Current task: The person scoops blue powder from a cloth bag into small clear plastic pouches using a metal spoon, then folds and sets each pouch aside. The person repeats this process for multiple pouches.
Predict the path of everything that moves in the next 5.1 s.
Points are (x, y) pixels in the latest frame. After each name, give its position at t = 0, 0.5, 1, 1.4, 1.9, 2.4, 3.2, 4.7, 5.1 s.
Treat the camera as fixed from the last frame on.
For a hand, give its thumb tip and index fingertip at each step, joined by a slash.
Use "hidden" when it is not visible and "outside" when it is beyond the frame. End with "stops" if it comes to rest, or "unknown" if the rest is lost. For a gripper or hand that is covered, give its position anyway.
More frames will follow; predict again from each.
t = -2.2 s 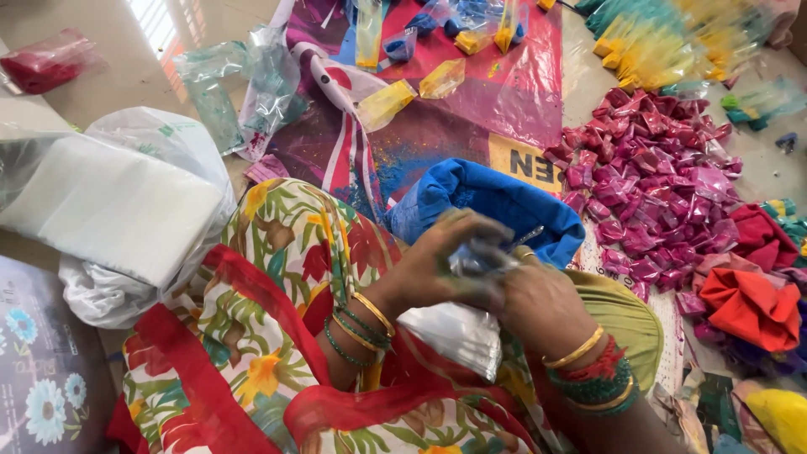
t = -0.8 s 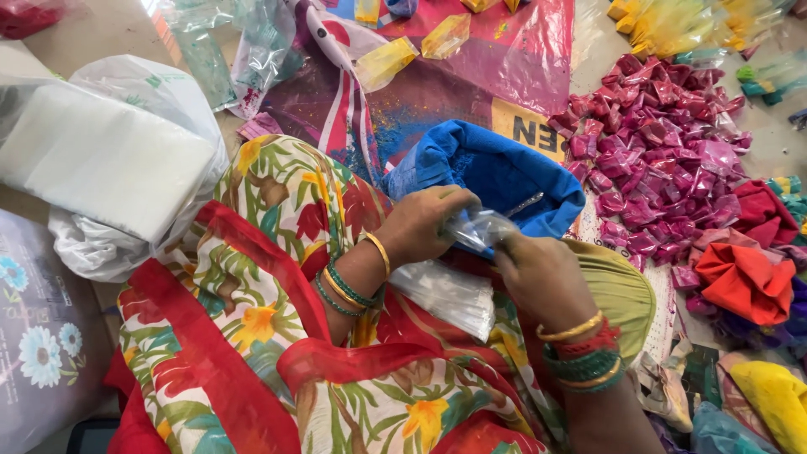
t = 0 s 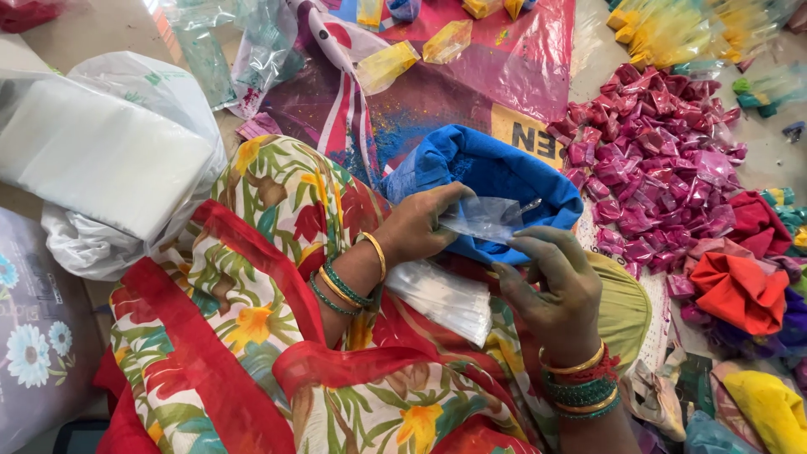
metal spoon: (526, 208) (526, 208) (526, 208) (518, 218) (514, 212) (520, 209) (511, 217) (506, 213) (512, 206)
small clear plastic pouch: (480, 219) (475, 233) (473, 244) (475, 233) (474, 230) (467, 232) (468, 230) (442, 192) (441, 194)
left hand: (456, 232)/(473, 199) (468, 250)/(483, 190) (464, 259)/(494, 211) (461, 258)/(485, 206) (462, 257)/(485, 201) (459, 253)/(475, 190) (468, 258)/(478, 201) (451, 224)/(445, 166) (444, 220)/(444, 166)
right hand: (499, 266)/(515, 241) (494, 255)/(490, 247) (490, 284)/(475, 239) (536, 206)/(556, 211) (524, 195)/(534, 198) (481, 257)/(479, 241) (525, 225)/(514, 211) (537, 206)/(541, 212) (550, 207)/(553, 212)

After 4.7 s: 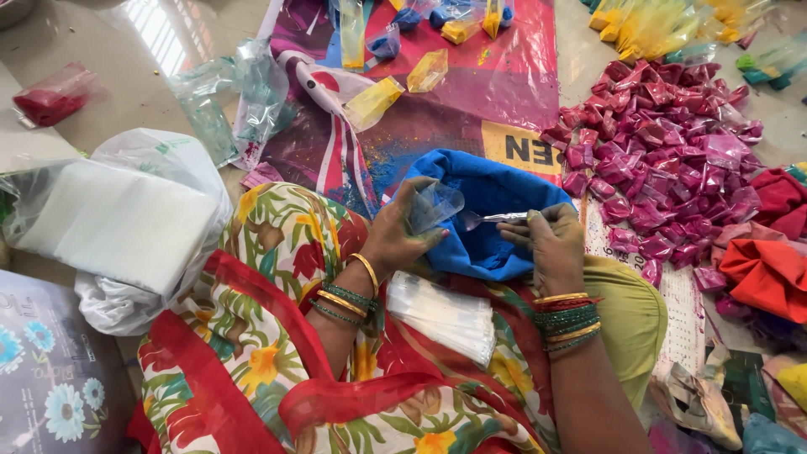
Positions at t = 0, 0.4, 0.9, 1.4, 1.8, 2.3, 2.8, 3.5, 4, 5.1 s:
metal spoon: (503, 218) (508, 211) (531, 201) (512, 210) (474, 237) (503, 223) (512, 209) (518, 209) (471, 234) (519, 208)
small clear plastic pouch: (434, 207) (434, 208) (439, 214) (440, 216) (443, 226) (443, 217) (441, 214) (443, 217) stops
right hand: (532, 208)/(538, 214) (545, 207)/(549, 212) (579, 204)/(583, 205) (563, 203)/(567, 207) (496, 253)/(492, 247) (525, 215)/(531, 219) (552, 207)/(557, 211) (572, 205)/(575, 207) (489, 249)/(492, 250) (566, 207)/(570, 210)

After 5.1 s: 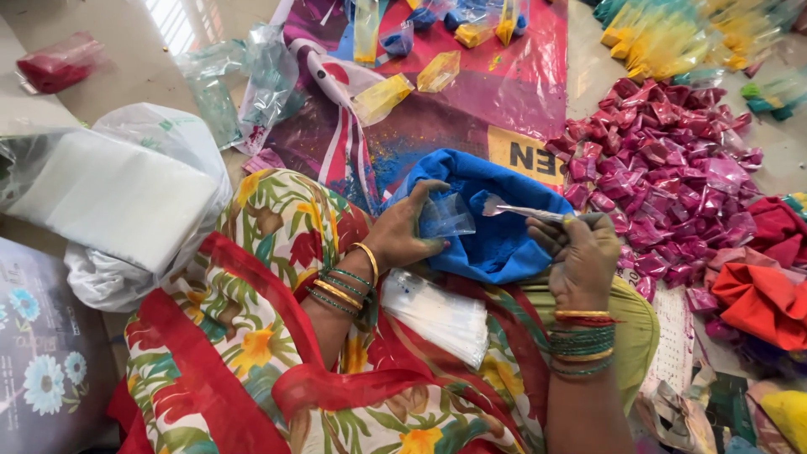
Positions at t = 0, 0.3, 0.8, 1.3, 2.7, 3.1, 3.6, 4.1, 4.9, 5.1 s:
metal spoon: (525, 211) (527, 213) (481, 226) (512, 230) (476, 215) (476, 196) (514, 221) (510, 219) (503, 216) (498, 227)
small clear plastic pouch: (445, 217) (443, 215) (444, 216) (446, 217) (441, 209) (441, 213) (442, 204) (433, 200) (434, 182) (442, 188)
left hand: (447, 247)/(446, 185) (446, 245)/(444, 181) (432, 244)/(445, 183) (436, 246)/(447, 187) (433, 239)/(442, 179) (442, 248)/(451, 186) (447, 238)/(446, 175) (450, 233)/(431, 156) (441, 228)/(431, 169) (447, 234)/(438, 174)
right hand: (572, 213)/(576, 216) (579, 213)/(584, 216) (512, 237)/(512, 237) (540, 218)/(547, 223) (515, 213)/(514, 213) (507, 193)/(504, 189) (540, 210)/(543, 220) (453, 211)/(457, 210) (516, 200)/(530, 211) (505, 202)/(525, 213)

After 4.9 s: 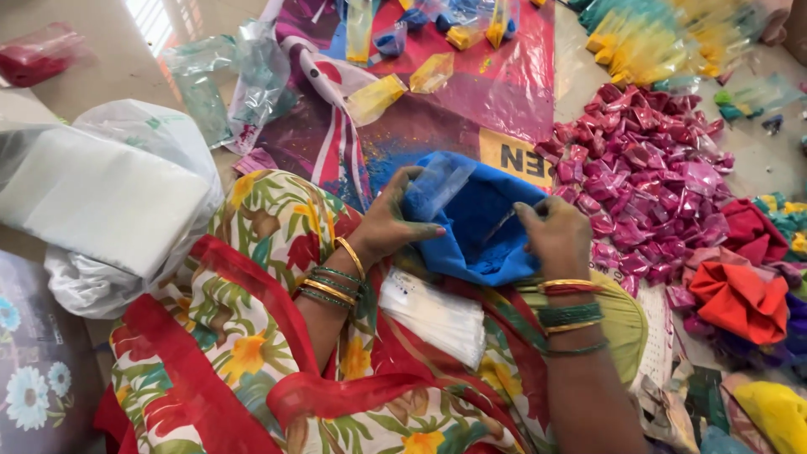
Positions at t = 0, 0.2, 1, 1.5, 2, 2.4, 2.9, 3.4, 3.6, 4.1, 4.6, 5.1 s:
metal spoon: (502, 222) (497, 232) (504, 217) (529, 210) (549, 199) (532, 201) (553, 203) (493, 216) (500, 214) (533, 206) stops
small clear plastic pouch: (436, 188) (443, 194) (450, 204) (451, 202) (448, 206) (448, 212) (443, 211) (442, 202) (439, 199) (443, 207) (440, 205) (446, 212)
left hand: (444, 234)/(433, 174) (449, 240)/(440, 180) (446, 241)/(439, 172) (437, 234)/(439, 179) (433, 239)/(438, 188) (429, 247)/(439, 195) (429, 250)/(439, 197) (429, 243)/(435, 188) (427, 239)/(432, 183) (427, 237)/(429, 180) (427, 236)/(427, 180) (425, 240)/(436, 191)
right hand: (516, 206)/(529, 218) (503, 208)/(523, 219) (512, 210)/(514, 214) (559, 208)/(562, 210) (592, 201)/(594, 203) (573, 200)/(578, 202) (592, 215)/(603, 220) (510, 210)/(515, 214) (526, 213)/(531, 217) (574, 209)/(583, 213) (578, 214)/(585, 216) (580, 211)/(585, 211)

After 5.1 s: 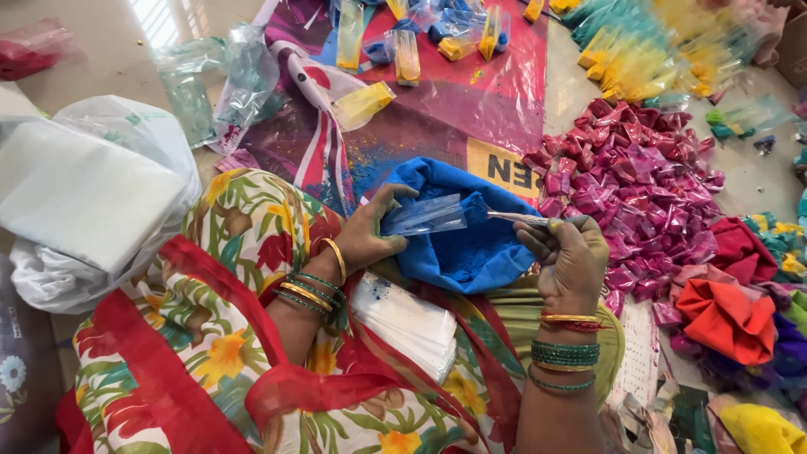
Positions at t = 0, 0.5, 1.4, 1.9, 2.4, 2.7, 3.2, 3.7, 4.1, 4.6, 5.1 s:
metal spoon: (514, 217) (484, 222) hidden hidden hidden hidden hidden (481, 234) stops
small clear plastic pouch: (425, 217) (426, 214) (450, 220) (462, 223) (458, 223) (456, 219) (457, 201) (449, 134) (472, 74) (435, 48) (435, 48)
left hand: (404, 245)/(416, 196) (405, 241)/(417, 192) (433, 246)/(429, 189) (423, 240)/(425, 232) (417, 232)/(417, 228) (417, 229)/(417, 226) (422, 214)/(421, 212) (407, 182)/(397, 169) (377, 178)/(359, 164) (377, 188)/(371, 178) (388, 176)/(374, 157)
right hand: (557, 220)/(561, 220) (513, 236)/(521, 235) (471, 228)/(480, 212) (477, 240)/(476, 233) (479, 243)/(484, 234) (471, 242)/(483, 226) (465, 222)/(471, 211) (476, 148)/(477, 143) (484, 68)/(486, 73) (492, 68)/(487, 65) (448, 284)/(442, 271)

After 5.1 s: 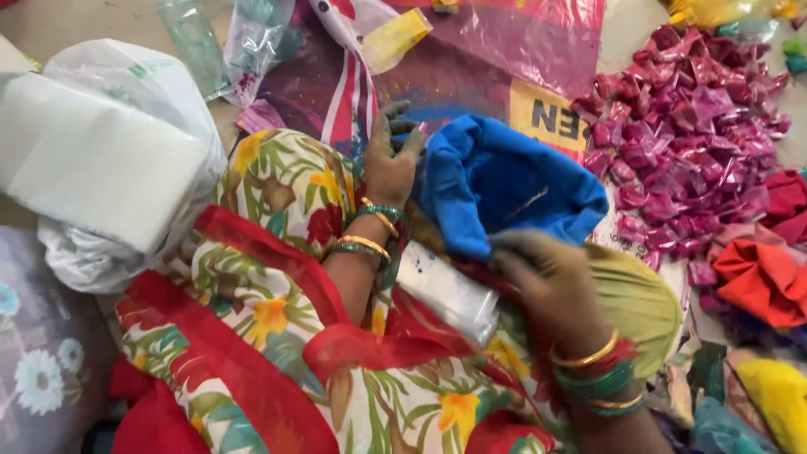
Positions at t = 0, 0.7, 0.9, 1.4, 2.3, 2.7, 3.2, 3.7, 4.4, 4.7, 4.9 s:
small clear plastic pouch: hidden (454, 285) (455, 285) (481, 250) (489, 258) (481, 262) (488, 263) (488, 275) (499, 269) (508, 239) (507, 258)
left hand: (424, 129)/(408, 105) (444, 144)/(446, 144) (466, 171)/(464, 175) (481, 212)/(478, 211) (495, 221)/(477, 218) (507, 233)/(473, 222) (505, 223)/(487, 221) (497, 248)/(508, 234) (510, 237)/(511, 226) (516, 273)/(531, 201) (509, 284)/(551, 218)
right hand: (500, 257)/(493, 243) (488, 283)/(487, 274) (499, 276)/(500, 270) (500, 275)/(506, 260) (520, 256)/(511, 227) (498, 251)/(503, 225) (515, 250)/(518, 244) (525, 290)/(516, 273) (494, 301)/(500, 280) (521, 272)/(523, 276) (515, 289)/(503, 275)

